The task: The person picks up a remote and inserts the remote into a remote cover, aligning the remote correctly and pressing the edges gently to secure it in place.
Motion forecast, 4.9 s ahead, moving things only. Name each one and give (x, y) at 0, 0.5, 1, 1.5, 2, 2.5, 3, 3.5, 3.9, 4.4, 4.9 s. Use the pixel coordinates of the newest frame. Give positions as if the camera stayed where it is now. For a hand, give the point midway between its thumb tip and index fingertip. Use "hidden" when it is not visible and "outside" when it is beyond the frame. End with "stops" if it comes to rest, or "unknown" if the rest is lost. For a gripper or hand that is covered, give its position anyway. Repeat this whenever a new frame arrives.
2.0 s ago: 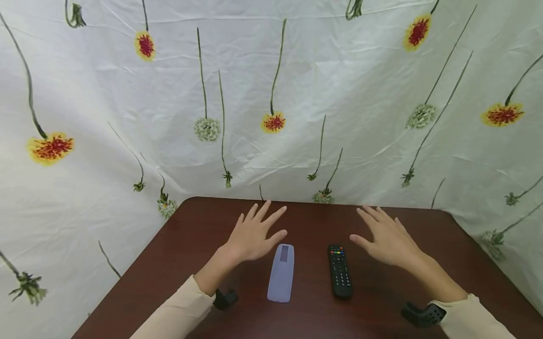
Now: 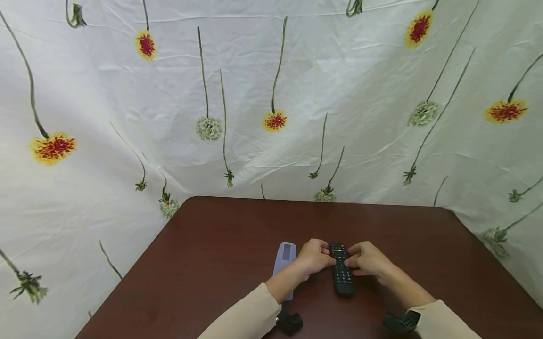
black remote control: (341, 269) (341, 265) (341, 262) (338, 251) (333, 242) (324, 236) (317, 234) (318, 231) (314, 229) stops
left hand: (322, 253) (322, 253) (321, 248) (320, 237) (314, 226) (304, 219) (298, 217) (301, 222) stops
right hand: (335, 257) (334, 256) (334, 253) (332, 241) (326, 231) (317, 225) (311, 224) (312, 221) (310, 220) (309, 221) (306, 222)

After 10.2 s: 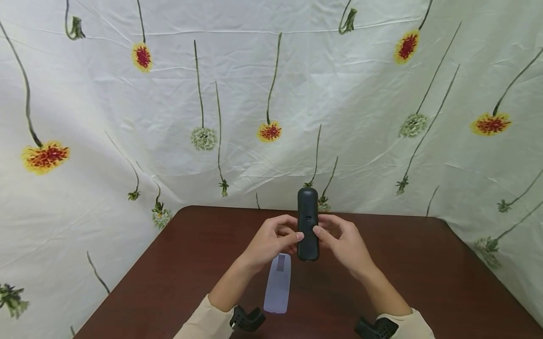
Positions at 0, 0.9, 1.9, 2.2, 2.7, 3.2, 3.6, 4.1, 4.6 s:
black remote control: (308, 224) (309, 225) (305, 221) (304, 221) (300, 225) (295, 229) (295, 235) (291, 241) (290, 244)
left hand: (293, 231) (294, 233) (278, 228) (272, 231) (265, 240) (265, 256) stops
right hand: (303, 222) (301, 229) (297, 225) (295, 226) (291, 229) (286, 234) (284, 239) (281, 244) (279, 246)

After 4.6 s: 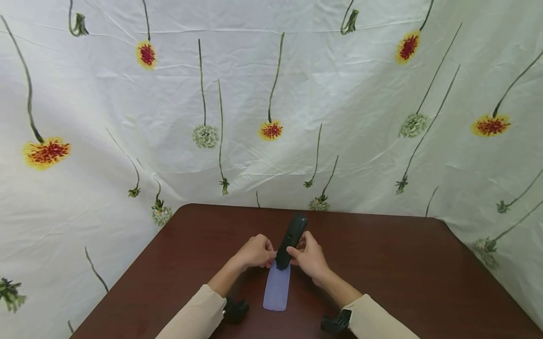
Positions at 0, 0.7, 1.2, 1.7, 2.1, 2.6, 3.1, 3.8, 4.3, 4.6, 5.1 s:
black remote control: (291, 242) (292, 247) (295, 241) (301, 232) (306, 225) (311, 213) (314, 197) (317, 196) stops
translucent lavender remote cover: (277, 282) (278, 281) (282, 277) (284, 268) (285, 258) (294, 252) (300, 241) (298, 241) (301, 241) (301, 239) (308, 239)
left hand: (264, 256) (263, 257) (269, 249) (272, 239) (278, 232) (283, 223) (286, 209) (288, 209) stops
right hand: (280, 244) (277, 248) (282, 243) (285, 235) (288, 229) (295, 218) (304, 221) (298, 230) (302, 229) (303, 228) (306, 221)

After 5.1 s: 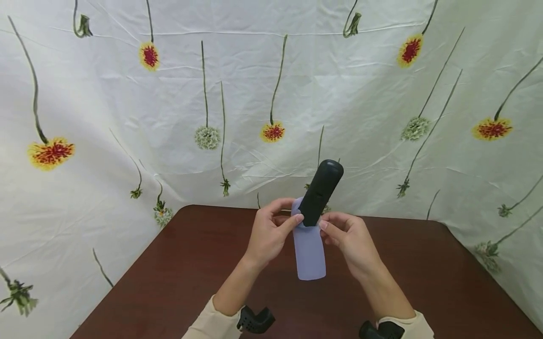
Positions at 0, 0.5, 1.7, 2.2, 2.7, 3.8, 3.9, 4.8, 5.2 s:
black remote control: (320, 197) (326, 202) (321, 212) (318, 214) (311, 203) (311, 201) (311, 201) (315, 203) (317, 204)
translucent lavender remote cover: (309, 241) (304, 241) (299, 246) (297, 245) (298, 242) (301, 239) (301, 239) (305, 239) (305, 243)

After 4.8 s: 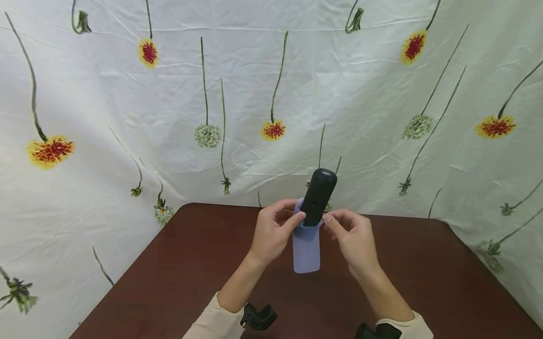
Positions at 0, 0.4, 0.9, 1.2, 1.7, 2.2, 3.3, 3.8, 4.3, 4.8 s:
black remote control: (316, 202) (318, 203) (321, 206) (319, 208) (318, 210) (322, 212) (318, 212) (314, 209) stops
right hand: (312, 218) (313, 213) (315, 209) (314, 209) (312, 212) (318, 206) (315, 210) (312, 224) (313, 216) (312, 212)

